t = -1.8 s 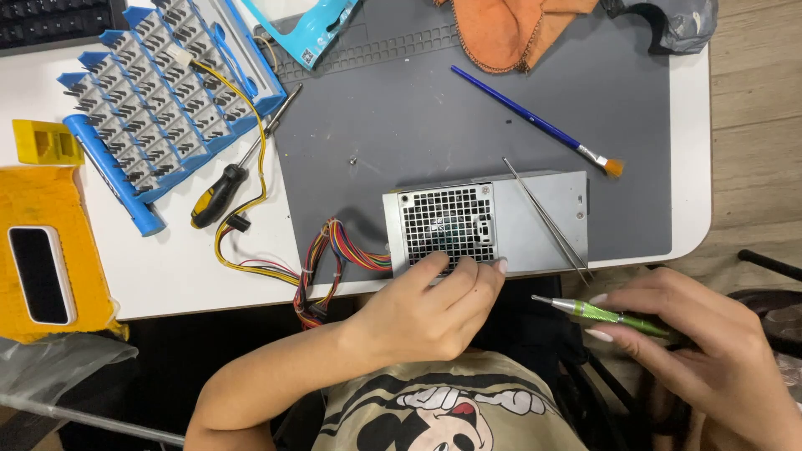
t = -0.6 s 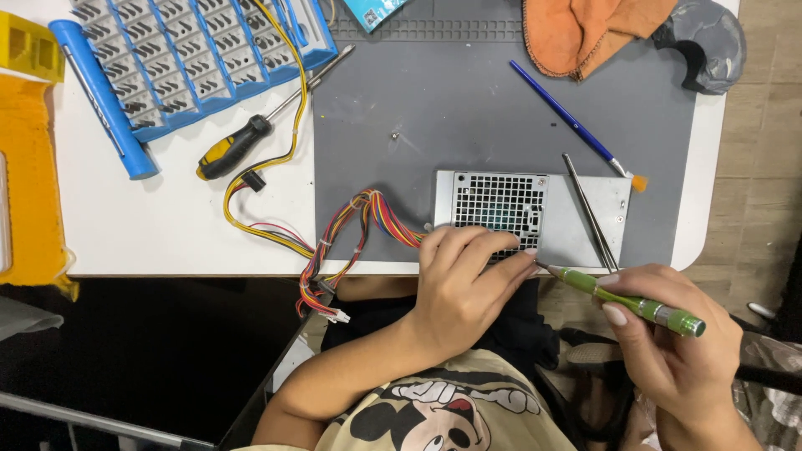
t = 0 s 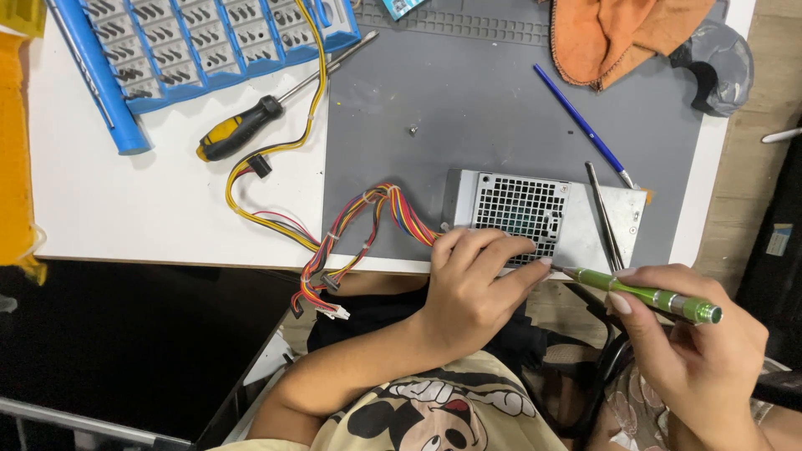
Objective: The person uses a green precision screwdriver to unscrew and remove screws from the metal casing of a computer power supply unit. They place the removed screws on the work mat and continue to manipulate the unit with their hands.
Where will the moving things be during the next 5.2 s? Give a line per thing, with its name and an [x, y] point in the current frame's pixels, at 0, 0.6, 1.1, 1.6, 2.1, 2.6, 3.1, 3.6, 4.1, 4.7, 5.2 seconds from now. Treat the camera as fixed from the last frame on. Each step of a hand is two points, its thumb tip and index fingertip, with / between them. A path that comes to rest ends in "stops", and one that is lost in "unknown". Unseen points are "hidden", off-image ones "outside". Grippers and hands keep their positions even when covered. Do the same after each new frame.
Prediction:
green precision screwdriver: [637, 292] [628, 307] [629, 304] [600, 282] [567, 268] [575, 272] [580, 281] [574, 276] [576, 281] [588, 279] [588, 284]
left hand: [541, 263]/[545, 266] [546, 262]/[538, 265] [541, 256]/[537, 275] [536, 260]/[548, 267] [535, 253]/[554, 266] [555, 264]/[550, 270] [541, 256]/[544, 257] [521, 250]/[521, 274] [534, 274]/[525, 267] [513, 257]/[517, 263] [510, 253]/[516, 265]
right hand: [619, 296]/[636, 279] [598, 287]/[630, 303] [613, 322]/[619, 285] [585, 313]/[598, 235] [620, 289]/[616, 312] [618, 298]/[615, 307] [592, 294]/[619, 324] [644, 301]/[625, 329] [575, 272]/[589, 327] [654, 318]/[634, 316] [583, 283]/[608, 318]

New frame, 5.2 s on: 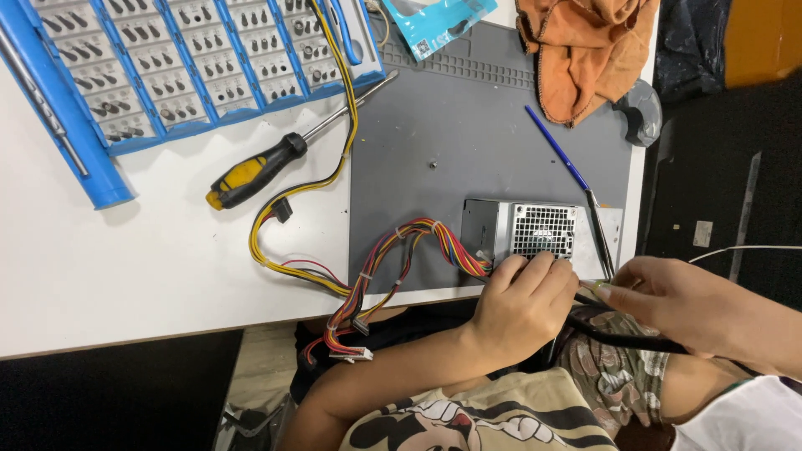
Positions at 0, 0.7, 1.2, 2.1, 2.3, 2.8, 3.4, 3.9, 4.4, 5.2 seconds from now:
green precision screwdriver: [599, 289] [605, 296] [615, 296] [627, 300] [601, 295] [596, 295] [595, 289] [615, 299] [588, 286] [594, 288]
left hand: [569, 274]/[564, 283] [550, 272]/[548, 272] [552, 272]/[542, 278] [555, 273]/[549, 272] [557, 276]/[555, 271] [558, 277]/[558, 272] [552, 273]/[551, 267] [550, 292]/[559, 277] [419, 187]/[425, 173] [412, 159]/[412, 173]
right hand: [598, 289]/[619, 315] [614, 297]/[639, 329] [614, 308]/[648, 312] [620, 308]/[634, 291] [645, 322]/[624, 294] [616, 319]/[632, 313] [605, 283]/[600, 327] [616, 316]/[623, 297] [639, 298]/[617, 284] [615, 296]/[620, 300]

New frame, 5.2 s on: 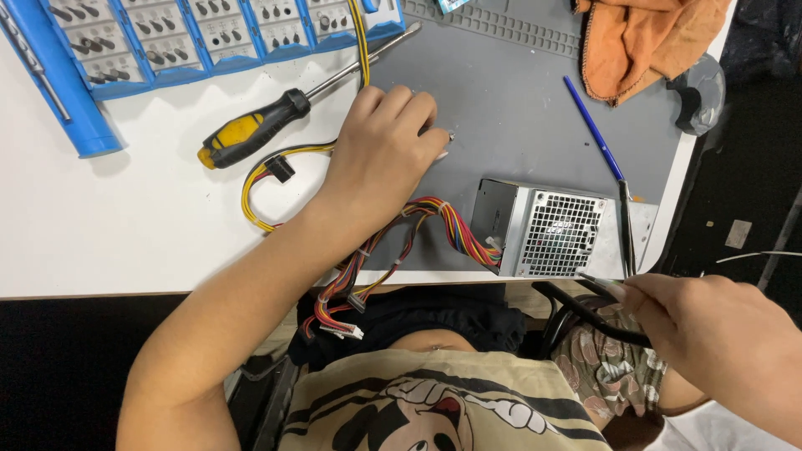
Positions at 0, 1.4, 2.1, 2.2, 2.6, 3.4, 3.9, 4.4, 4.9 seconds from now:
green precision screwdriver: [609, 288] [623, 295] [613, 300] [620, 299] [678, 246] [635, 203] [587, 203] [631, 217] [697, 238]
small silver screw: [450, 137] hidden [565, 193] [572, 191] hidden hidden hidden hidden hidden
left hand: [425, 131]/[423, 148] [544, 204]/[540, 197] [557, 192]/[561, 189] [563, 198]/[570, 188] [556, 210]/[574, 193] [556, 224]/[550, 193] [572, 214]/[625, 186] [683, 232]/[728, 217] [691, 236]/[720, 222]
right hand: [631, 300]/[635, 304] [624, 301]/[599, 294] [613, 308]/[586, 299] [622, 307]/[591, 296] [673, 268]/[678, 241] [618, 218]/[604, 194] [554, 209]/[599, 200] [636, 231]/[596, 196] [607, 229]/[596, 177]

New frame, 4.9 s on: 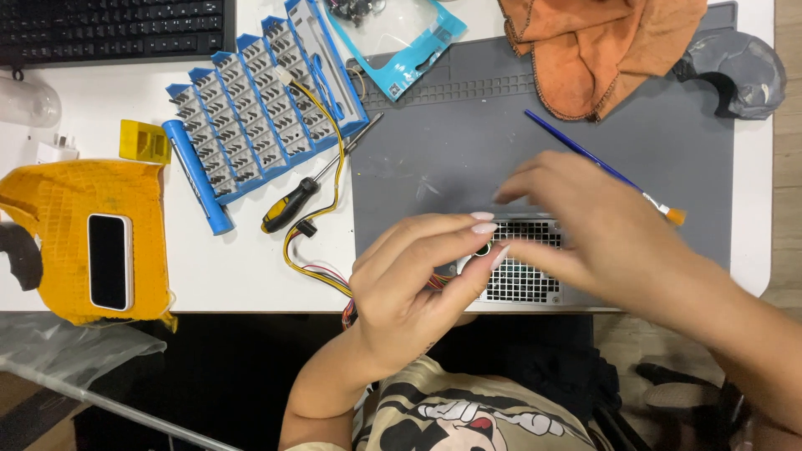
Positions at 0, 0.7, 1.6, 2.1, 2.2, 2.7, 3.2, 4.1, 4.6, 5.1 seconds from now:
green precision screwdriver: [482, 248] [471, 232] [448, 234] [451, 241] [453, 244] hidden hidden [477, 248] hidden hidden
metal tweezers: hidden [674, 247] [551, 251] [543, 261] hidden hidden hidden hidden hidden hidden
left hand: [497, 247]/[483, 232] [463, 243]/[487, 214] [443, 241]/[506, 209] [443, 247]/[504, 220] [445, 252]/[508, 227] [449, 246]/[499, 248] [463, 233]/[483, 231] [461, 234]/[502, 257] [500, 232]/[491, 234] [427, 216]/[465, 242]
right hand: [499, 249]/[502, 202] [727, 219]/[710, 224] [621, 280]/[566, 253] [611, 276]/[567, 252] [573, 264]/[549, 247] [591, 260]/[560, 263] [568, 258]/[532, 235] [575, 251]/[558, 263] [566, 246]/[546, 245] [569, 243]/[551, 252]

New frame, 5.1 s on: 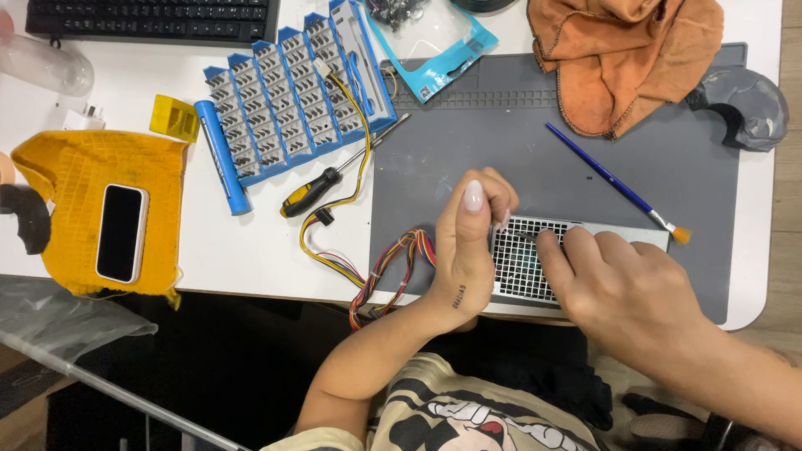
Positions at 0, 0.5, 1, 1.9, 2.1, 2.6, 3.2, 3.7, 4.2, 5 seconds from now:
metal tweezers: hidden [534, 236] [539, 234] hidden hidden hidden hidden hidden [646, 243] [607, 273]
left hand: [470, 191]/[498, 223] [532, 192]/[494, 198] [516, 201]/[541, 208] [516, 196]/[518, 207] [492, 191]/[529, 221] [523, 186]/[529, 224] [515, 170]/[543, 188] [539, 179]/[559, 157] [535, 186]/[563, 176] [514, 175]/[531, 228]
right hand: [588, 242]/[569, 250] [591, 244]/[570, 253] [581, 243]/[564, 242] [583, 242]/[554, 230] [588, 242]/[570, 249] [591, 240]/[574, 252] [570, 222]/[579, 222] [578, 230]/[568, 215] [683, 227]/[629, 250] [661, 273]/[584, 289]

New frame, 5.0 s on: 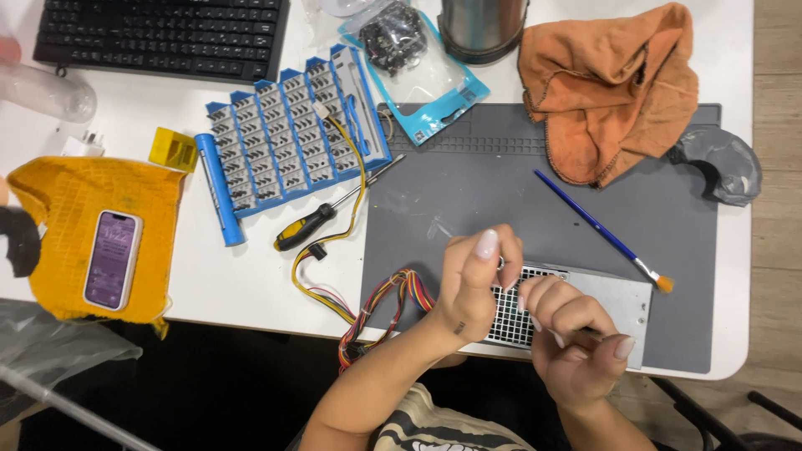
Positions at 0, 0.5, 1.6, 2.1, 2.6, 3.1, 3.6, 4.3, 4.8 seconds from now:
green precision screwdriver: [500, 262] [491, 269] hidden [526, 271] [527, 280] [425, 235] [455, 253] hidden hidden
metal tweezers: [581, 335] [583, 341] [592, 340] [590, 342] [594, 342] [577, 335] [577, 336] [626, 338] [664, 310]
left hand: [491, 240]/[508, 286] [526, 268]/[500, 260] [535, 243]/[503, 270] [525, 267]/[535, 275] [539, 236]/[525, 300] [393, 195]/[430, 261] [434, 230]/[463, 278] [504, 277]/[500, 304] [456, 217]/[455, 248]
right hand: [631, 342]/[561, 347] [616, 341]/[563, 350] [617, 336]/[569, 354] [615, 338]/[568, 354] [617, 337]/[571, 354] [606, 336]/[564, 351] [613, 337]/[562, 349] [754, 401]/[640, 379] [600, 292]/[614, 290]

